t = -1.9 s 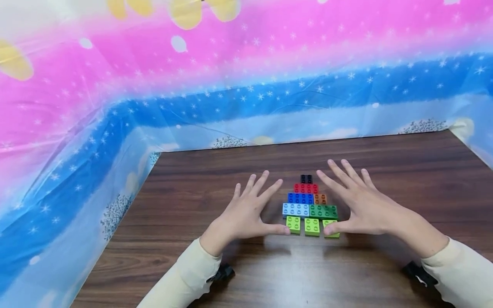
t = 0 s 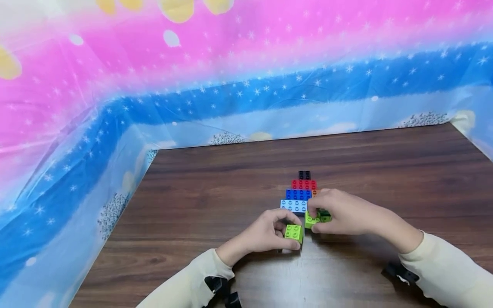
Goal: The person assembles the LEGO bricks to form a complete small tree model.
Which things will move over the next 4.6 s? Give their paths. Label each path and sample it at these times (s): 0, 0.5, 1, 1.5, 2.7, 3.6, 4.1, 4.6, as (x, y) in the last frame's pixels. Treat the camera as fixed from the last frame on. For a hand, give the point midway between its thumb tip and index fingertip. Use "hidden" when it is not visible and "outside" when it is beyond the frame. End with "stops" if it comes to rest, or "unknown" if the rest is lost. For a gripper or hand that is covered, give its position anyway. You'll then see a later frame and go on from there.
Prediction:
lime green square brick: (293, 234) (297, 230) (295, 223) (294, 224) (291, 226) (289, 222) stops
lime green square brick: (311, 220) (309, 208) (303, 214) (298, 215) stops
lime green square brick: (326, 219) (326, 219) (326, 219) (326, 219) (326, 219) (328, 224) (328, 234) (321, 222)
left hand: (293, 231) (297, 231) (296, 228) (297, 226) (296, 230) (293, 221) stops
right hand: (306, 221) (306, 212) (300, 215) (296, 216) (295, 221) (318, 227) (322, 236) (315, 221)

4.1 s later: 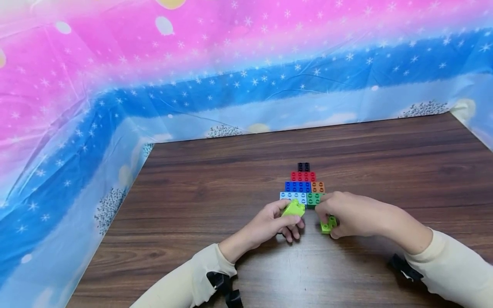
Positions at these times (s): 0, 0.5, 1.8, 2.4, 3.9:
lime green square brick: (328, 225) (321, 213) (306, 204) (306, 205) (303, 208)
right hand: (321, 228) (315, 213) (301, 202) (299, 202) (295, 206)

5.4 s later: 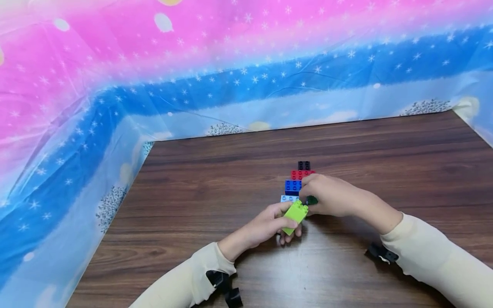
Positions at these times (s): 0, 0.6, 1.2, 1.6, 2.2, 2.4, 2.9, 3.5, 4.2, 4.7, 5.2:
light blue long brick: (290, 198) (290, 195) (294, 188) (290, 198) (295, 188) (292, 190) (291, 191) (290, 192) (290, 191) (290, 192) (285, 188)
right hand: (296, 209) (295, 201) (297, 190) (296, 200) (297, 198) (298, 199) (296, 197) (294, 199) (295, 199) (294, 200) (305, 196)

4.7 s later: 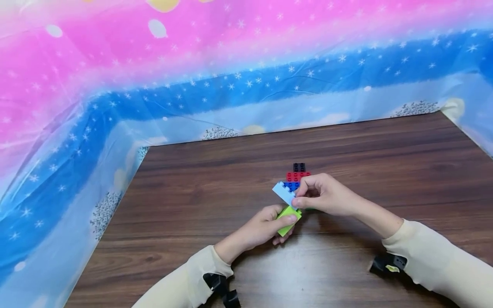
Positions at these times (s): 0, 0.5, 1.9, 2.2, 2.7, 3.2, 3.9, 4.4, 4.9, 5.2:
lime green square brick: (293, 213) (290, 206) (289, 205) (288, 206) (288, 205) (284, 206) (285, 212) (287, 220) stops
light blue long brick: (285, 194) (281, 190) (280, 188) (280, 189) (279, 189) (276, 190) (274, 196) stops
dark green long brick: (315, 207) (315, 207) (307, 205) (307, 205) (305, 206) (304, 206) (305, 209) (306, 215) stops
dark blue long brick: (291, 186) (291, 186) (291, 186) (291, 186) (291, 186) (291, 186) (294, 187) (301, 198) (298, 185) (292, 187)
left hand: (288, 219) (287, 211) (284, 207) (284, 207) (284, 207) (285, 208) (288, 212) (286, 208) stops
right hand: (290, 202) (301, 197) (297, 201) (296, 202) (295, 205) (293, 205) (292, 192) (293, 206) (292, 187) (289, 188)

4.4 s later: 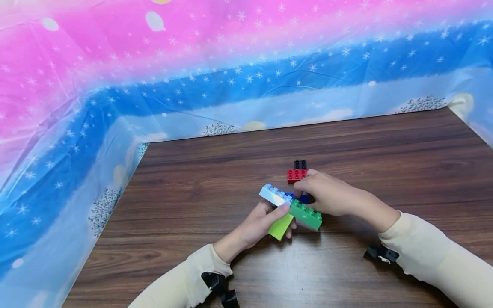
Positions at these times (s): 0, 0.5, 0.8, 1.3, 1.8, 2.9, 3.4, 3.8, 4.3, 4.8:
lime green square brick: (287, 218) (287, 216) (288, 216) (287, 216) (286, 218) (284, 218) (279, 209) (276, 213) stops
dark blue long brick: (300, 198) (297, 185) (291, 187) (289, 190) (289, 192) (286, 194) (283, 189) (279, 193) stops
orange square brick: hidden hidden hidden hidden hidden hidden (313, 186) (318, 202) (310, 199) (303, 204)
right hand: (294, 204) (293, 184) (289, 186) (287, 191) (287, 194) (285, 196) (301, 186) (314, 206) (308, 202) (300, 208)

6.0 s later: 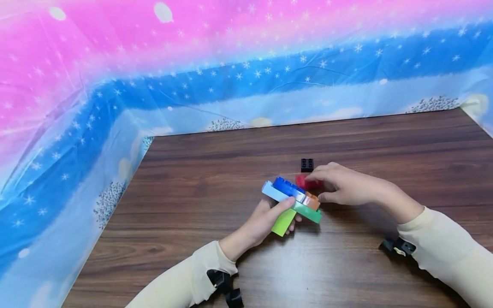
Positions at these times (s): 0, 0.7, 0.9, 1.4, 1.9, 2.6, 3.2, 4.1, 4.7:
dark green long brick: (307, 212) (309, 222) (310, 223) (309, 224) (308, 224) (308, 224) (308, 227) (309, 211) (308, 213)
dark blue long brick: (289, 189) (293, 195) (294, 196) (293, 197) (293, 196) (293, 196) (293, 199) (290, 188) (289, 189)
orange square brick: (312, 201) (314, 211) (315, 211) (314, 215) (314, 215) (314, 215) (314, 218) (312, 201) (312, 203)
red long brick: (307, 182) (318, 181) (310, 183) (307, 192) (306, 192) (305, 192) (305, 195) (302, 184) (303, 185)
black square brick: (307, 165) (307, 165) (307, 165) (307, 165) (307, 165) (307, 165) (307, 165) (307, 169) (314, 176)
right hand: (303, 190) (309, 185) (303, 187) (298, 195) (297, 195) (297, 195) (298, 200) (292, 169) (305, 180)

